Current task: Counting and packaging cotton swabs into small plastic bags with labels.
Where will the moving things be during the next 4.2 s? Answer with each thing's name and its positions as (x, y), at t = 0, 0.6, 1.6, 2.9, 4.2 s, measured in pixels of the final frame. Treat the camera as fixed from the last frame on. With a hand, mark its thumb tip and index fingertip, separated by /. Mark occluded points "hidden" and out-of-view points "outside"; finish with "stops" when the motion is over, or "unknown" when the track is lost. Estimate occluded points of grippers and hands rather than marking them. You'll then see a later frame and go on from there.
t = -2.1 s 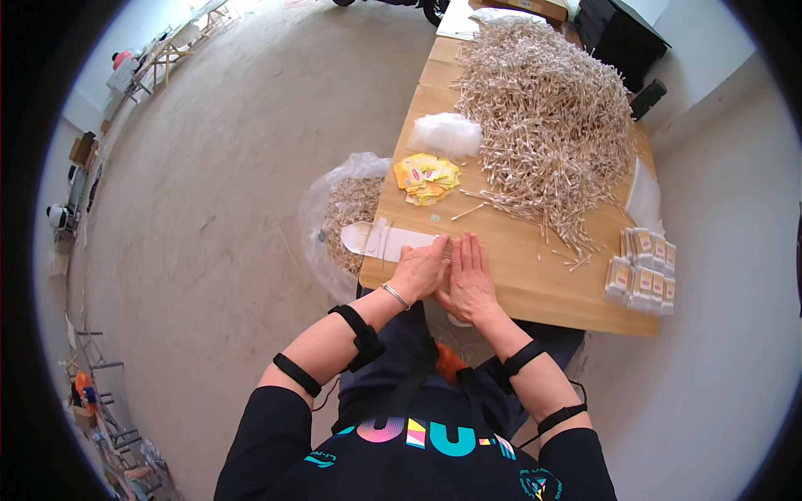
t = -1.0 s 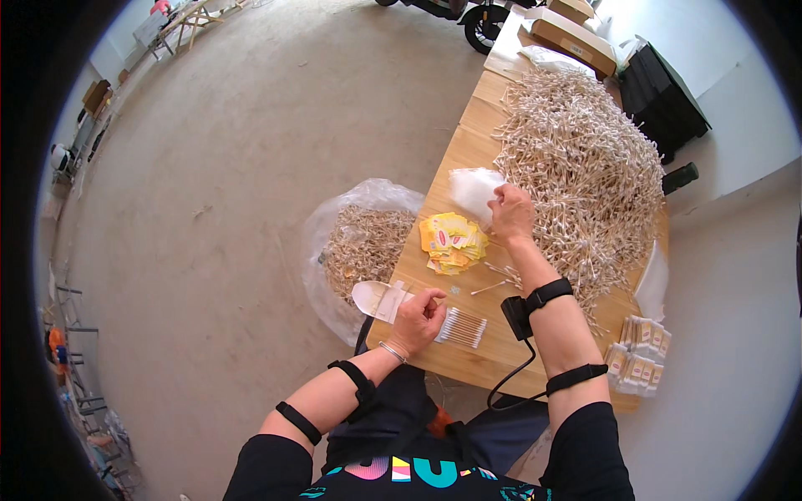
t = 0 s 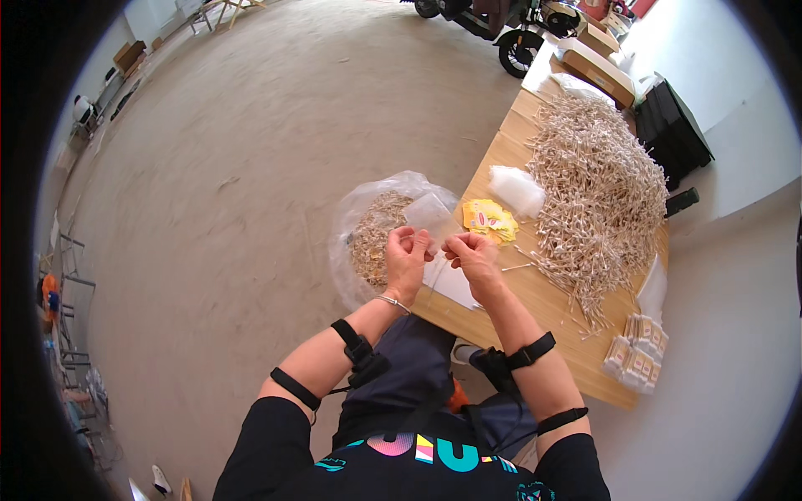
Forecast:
small clear plastic bag: (427, 214) (423, 235) (394, 216) (391, 245) (392, 250)
left hand: (429, 232)/(427, 232) (414, 233)/(414, 236) (399, 241)/(390, 235) (410, 272)/(412, 273) (408, 270)/(409, 277)
right hand: (446, 237)/(444, 244) (425, 243)/(430, 249) (416, 236)/(418, 237) (423, 249)/(423, 249) (422, 247)/(423, 250)

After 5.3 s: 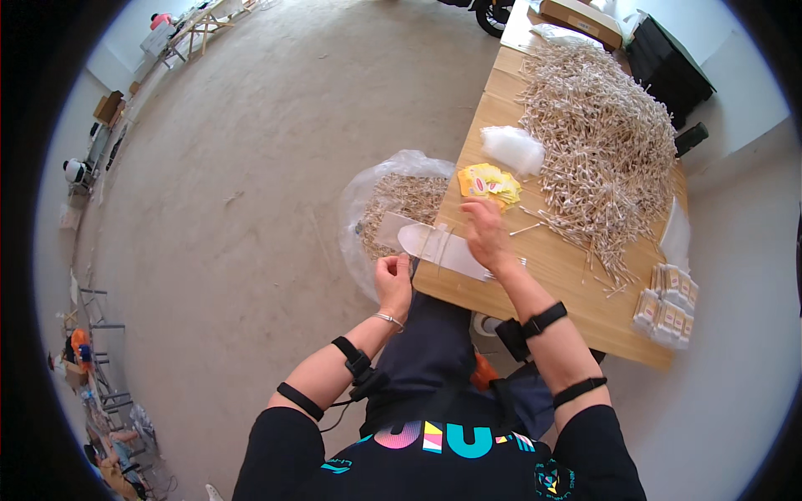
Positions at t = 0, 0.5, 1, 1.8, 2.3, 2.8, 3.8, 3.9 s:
left hand: (406, 256)/(401, 260) (487, 274)/(492, 237) (482, 244)/(487, 224) (480, 299)/(487, 274) (485, 306)/(490, 271) (489, 304)/(490, 265) (496, 296)/(490, 257) (495, 294)/(489, 255)
right hand: (468, 222)/(463, 210) (490, 281)/(510, 247) (478, 285)/(505, 250) (473, 286)/(508, 248) (471, 285)/(508, 247) (472, 286)/(508, 247) stops

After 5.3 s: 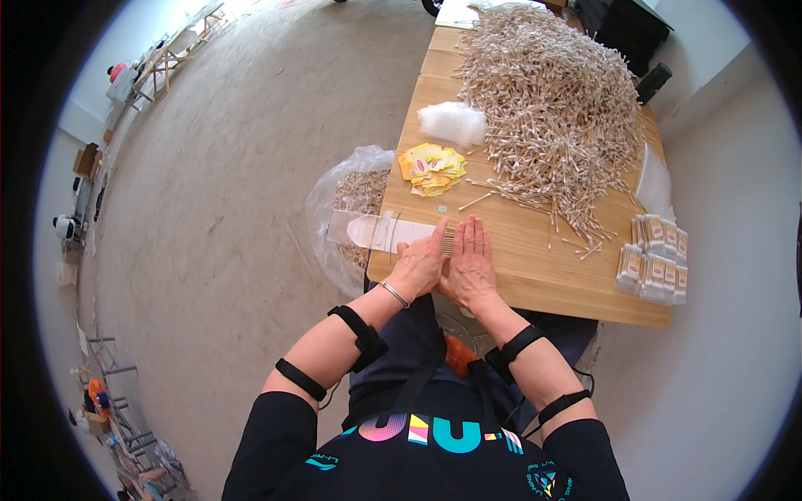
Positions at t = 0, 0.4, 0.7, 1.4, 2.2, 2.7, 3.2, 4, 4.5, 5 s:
row of cotton swabs: (449, 240) (446, 244) (439, 244) (405, 239) (386, 235) (374, 235) (364, 234) (383, 238) stops
small clear plastic bag: (348, 229) (348, 229) (348, 229) (348, 229) (369, 232) (368, 234) (361, 234) (379, 237) stops
yellow paper label: hidden hidden hidden hidden hidden hidden hidden hidden (440, 166) (396, 234)
left hand: (445, 258)/(442, 225) (442, 257)/(440, 231) (432, 233)/(432, 213) (400, 225)/(401, 205) (369, 248)/(377, 217) (370, 250)/(376, 214) (357, 218)/(362, 219) (370, 220)/(370, 233) stops
right hand: (442, 262)/(464, 223) (438, 274)/(461, 230) (427, 273)/(454, 229) (396, 266)/(420, 222) (380, 264)/(403, 220) (371, 267)/(392, 219) (355, 261)/(381, 213) (419, 178)/(435, 165) (433, 167)/(442, 174) (405, 233)/(410, 237)

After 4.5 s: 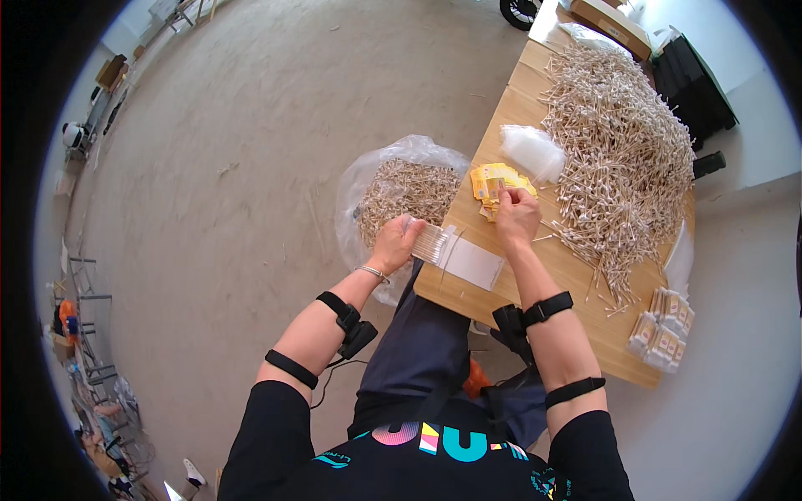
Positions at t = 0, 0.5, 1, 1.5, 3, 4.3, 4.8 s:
small clear plastic bag: (425, 240) (427, 240) (425, 240) (423, 242) (408, 234) stops
yellow paper label: (509, 190) (448, 248) (429, 243) (423, 245) stops
left hand: (422, 222)/(416, 235) (422, 220)/(416, 231) (422, 220)/(414, 232) (417, 222)/(409, 234) (511, 273)/(514, 266) (516, 266)/(527, 244) (515, 267)/(525, 248)
right hand: (499, 188)/(505, 197) (456, 248)/(460, 254) (436, 243)/(440, 251) (443, 243)/(451, 240) (548, 260)/(554, 254) (538, 258)/(538, 250) (562, 267)/(565, 257)

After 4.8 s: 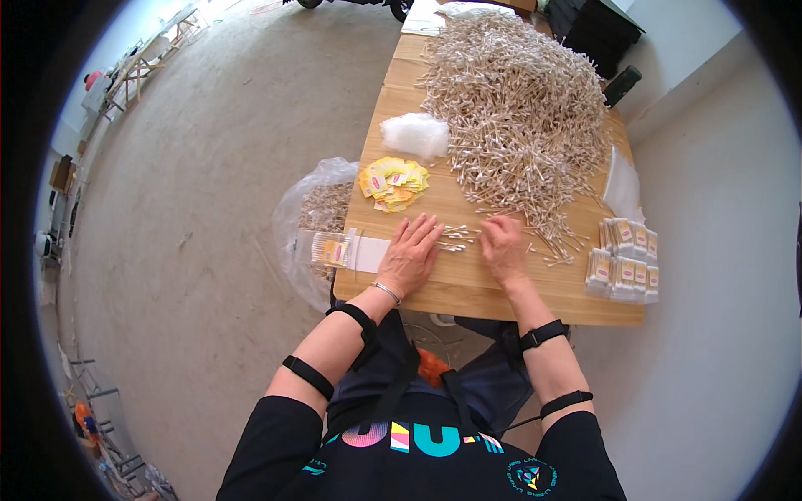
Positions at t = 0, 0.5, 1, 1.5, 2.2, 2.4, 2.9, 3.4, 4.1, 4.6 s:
row of cotton swabs: (455, 238) (454, 240) (444, 242) (444, 243) (443, 251) (444, 252) (449, 244) (438, 246) (432, 247) (430, 240)
single cotton swab: hidden hidden (524, 258) (524, 258) (524, 258) (524, 258) (528, 252) (446, 237) hidden hidden
left hand: (435, 248)/(439, 226) (434, 248)/(441, 238) (431, 251)/(434, 221) (434, 255)/(438, 226) (463, 290)/(450, 238) (459, 288)/(447, 233) (463, 273)/(449, 227) (433, 248)/(421, 211) (411, 230)/(411, 209) (413, 228)/(414, 210)
right hand: (487, 233)/(487, 222) (494, 236)/(491, 233) (464, 236)/(455, 228) (464, 232)/(472, 210) (478, 245)/(484, 224) (478, 245)/(483, 225) (493, 253)/(502, 235) (457, 231)/(451, 226) (427, 276)/(445, 226) (422, 265)/(445, 223)

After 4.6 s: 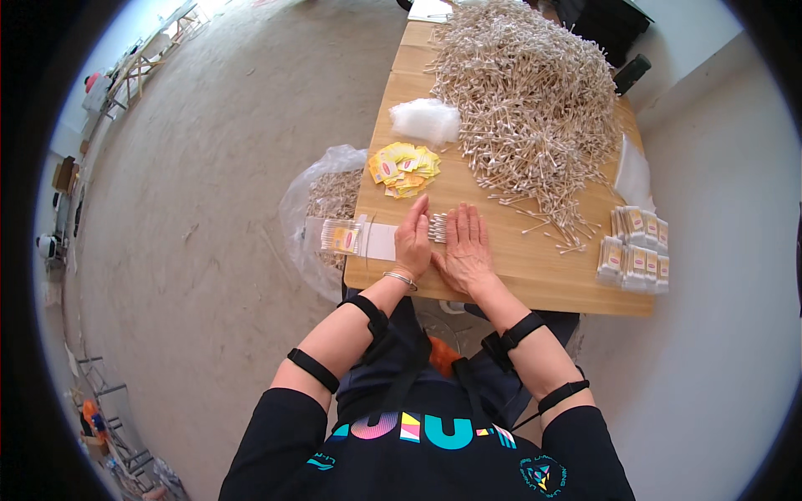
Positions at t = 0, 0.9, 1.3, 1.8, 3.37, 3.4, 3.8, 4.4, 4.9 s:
left hand: (422, 215)/(423, 197) (418, 205)/(424, 191) (423, 208)/(430, 195) (422, 208)/(430, 196) (423, 210)/(431, 197) (423, 210)/(432, 197) (421, 210)/(430, 197) (438, 244)/(438, 217) (441, 256)/(446, 225)
right hand: (431, 253)/(454, 210) (446, 231)/(450, 205) (468, 216)/(471, 195) (431, 261)/(451, 219) (465, 227)/(468, 205) (462, 226)/(466, 203) (432, 266)/(458, 225) stops

